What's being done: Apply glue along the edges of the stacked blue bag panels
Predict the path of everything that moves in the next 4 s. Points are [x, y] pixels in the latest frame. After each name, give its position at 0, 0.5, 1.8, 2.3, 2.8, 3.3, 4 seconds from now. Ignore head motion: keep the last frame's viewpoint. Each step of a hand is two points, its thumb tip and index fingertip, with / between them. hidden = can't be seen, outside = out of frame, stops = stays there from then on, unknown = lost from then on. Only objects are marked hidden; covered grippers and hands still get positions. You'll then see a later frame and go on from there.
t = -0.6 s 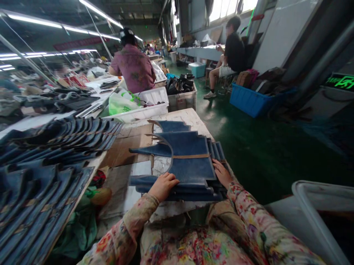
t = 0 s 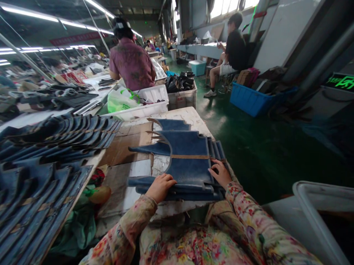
blue bag panel with tan stripe: [176, 126] [176, 126] [139, 122] [173, 103] [184, 154] [182, 157] [182, 158]
left hand: [171, 185]/[177, 184] [161, 163]/[164, 159] [92, 49]/[95, 54] [159, 125]/[163, 122] [171, 182]/[175, 181] [181, 185]/[187, 180] [188, 186]/[191, 186]
right hand: [210, 169]/[212, 169] [208, 171]/[205, 164] [207, 172]/[205, 164] [207, 172]/[205, 164] [210, 172]/[205, 164] [208, 171]/[205, 164] [199, 153]/[201, 155]

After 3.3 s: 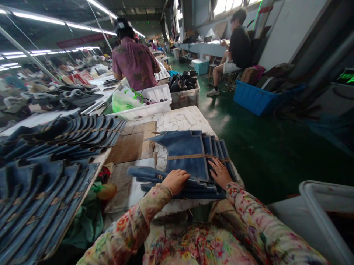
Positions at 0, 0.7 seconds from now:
left hand: [185, 183]/[190, 179] [191, 184]/[195, 184]
right hand: [211, 170]/[208, 163] [202, 152]/[204, 154]

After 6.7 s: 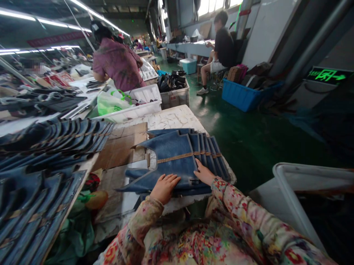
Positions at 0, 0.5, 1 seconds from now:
blue bag panel with tan stripe: [174, 158] [172, 159] [166, 129]
left hand: [171, 189]/[181, 179] [172, 188]/[181, 180] [158, 161]/[167, 155]
right hand: [195, 171]/[195, 158] [185, 146]/[185, 144] [188, 118]/[185, 119]

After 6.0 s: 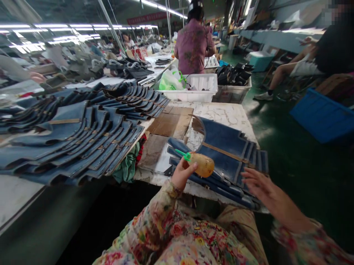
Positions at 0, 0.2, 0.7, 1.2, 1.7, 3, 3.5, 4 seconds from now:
glue bottle with green nozzle: [201, 165] [213, 177] [287, 168] [311, 160] [300, 151] [291, 148] [292, 156] [293, 154]
left hand: [196, 164]/[194, 154] [208, 172]/[207, 169] [213, 181]/[213, 169] [167, 162]/[166, 158] stops
right hand: [242, 185]/[239, 168] [215, 191]/[221, 168] [300, 166]/[297, 159] [313, 158]/[321, 153] [297, 149]/[305, 144] [290, 148]/[295, 141] [290, 154]/[292, 148] [291, 152]/[295, 146]

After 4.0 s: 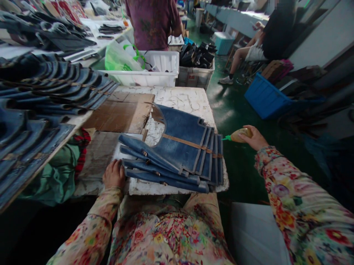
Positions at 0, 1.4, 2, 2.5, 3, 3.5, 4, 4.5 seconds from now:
glue bottle with green nozzle: [241, 135] [243, 160] [242, 167] [243, 175] [244, 177] [242, 175] [242, 172] [242, 158]
right hand: [238, 135]/[242, 128] [243, 161]/[243, 151] [243, 169]/[241, 157] [245, 181]/[241, 166] [246, 183]/[242, 169] [242, 181]/[240, 167] [243, 178]/[240, 165] [242, 163]/[243, 153]

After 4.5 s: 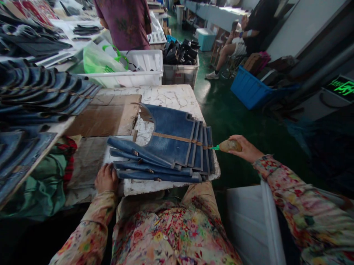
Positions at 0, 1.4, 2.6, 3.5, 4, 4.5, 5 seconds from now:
glue bottle with green nozzle: [229, 146] [224, 125] [222, 137] [224, 143] [225, 152] [227, 161] [227, 165]
right hand: [229, 151]/[230, 141] [221, 127]/[224, 118] [221, 134]/[221, 128] [224, 143]/[223, 135] [225, 153]/[222, 144] [228, 162]/[223, 152] [228, 168]/[223, 157]

